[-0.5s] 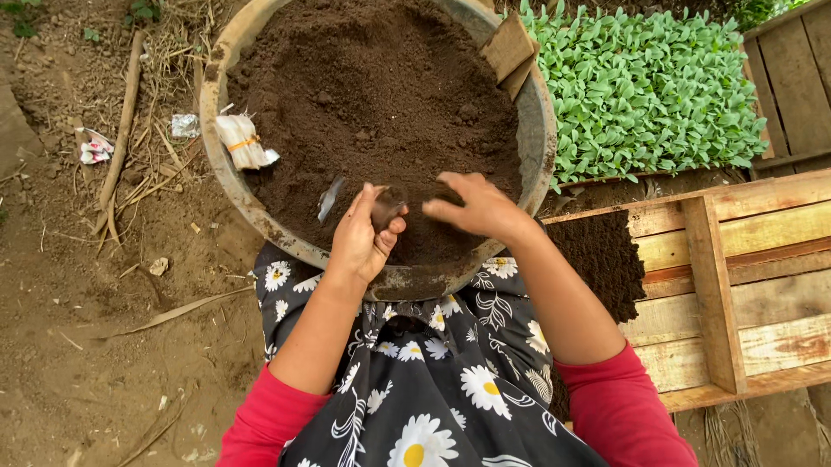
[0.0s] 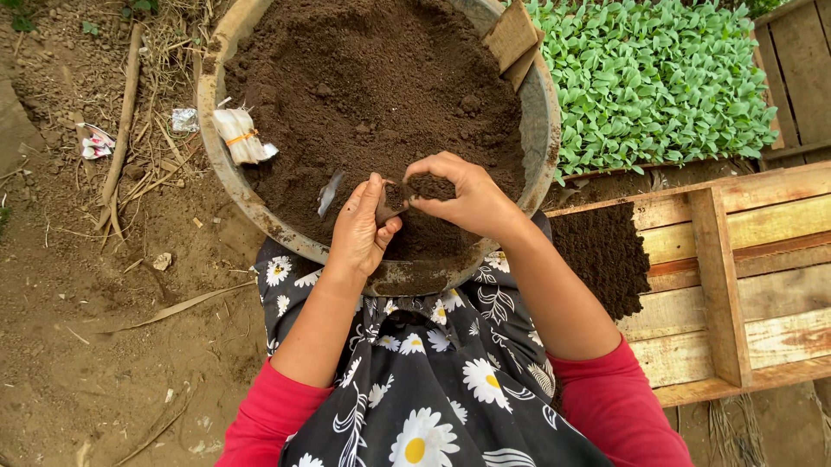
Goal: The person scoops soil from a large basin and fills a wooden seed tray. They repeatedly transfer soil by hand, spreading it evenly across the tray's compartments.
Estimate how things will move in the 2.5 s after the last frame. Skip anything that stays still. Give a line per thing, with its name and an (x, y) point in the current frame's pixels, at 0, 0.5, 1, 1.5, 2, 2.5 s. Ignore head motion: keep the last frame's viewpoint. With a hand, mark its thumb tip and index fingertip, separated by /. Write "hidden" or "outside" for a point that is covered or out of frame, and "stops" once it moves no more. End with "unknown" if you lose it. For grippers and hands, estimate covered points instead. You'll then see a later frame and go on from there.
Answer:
small soil-filled plastic bag: (391, 201) (403, 210) (482, 225) (678, 278) (652, 300) hidden
small empty clear plastic bag: (330, 193) (330, 193) (330, 193) (304, 185) (282, 178) (323, 189)
left hand: (376, 179)/(389, 183) (388, 178)/(404, 193) (430, 203)/(439, 204) unknown
right hand: (415, 200)/(400, 171) (415, 208)/(400, 187) (487, 239)/(463, 210) (673, 288)/(672, 270) (653, 314)/(653, 296) (664, 297)/(672, 280)

